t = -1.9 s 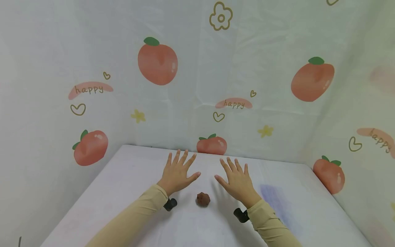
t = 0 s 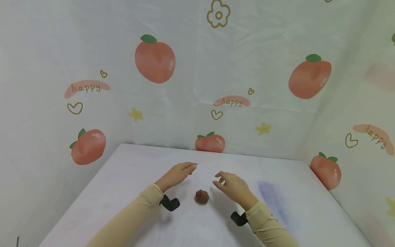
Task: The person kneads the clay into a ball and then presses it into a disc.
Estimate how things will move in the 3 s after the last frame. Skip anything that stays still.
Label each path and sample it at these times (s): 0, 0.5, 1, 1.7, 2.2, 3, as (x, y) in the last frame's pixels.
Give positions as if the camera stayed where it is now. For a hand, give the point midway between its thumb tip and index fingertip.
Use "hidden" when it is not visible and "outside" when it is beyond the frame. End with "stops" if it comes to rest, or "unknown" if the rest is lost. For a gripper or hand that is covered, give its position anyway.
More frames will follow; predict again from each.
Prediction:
brown clay lump: (202, 197) (202, 197) (203, 193) (204, 175) (200, 174) (206, 177)
left hand: (195, 167) (193, 156) (193, 157) (199, 155) (203, 155) (204, 155)
right hand: (213, 182) (200, 191) (197, 195) (199, 176) (195, 177) (214, 154)

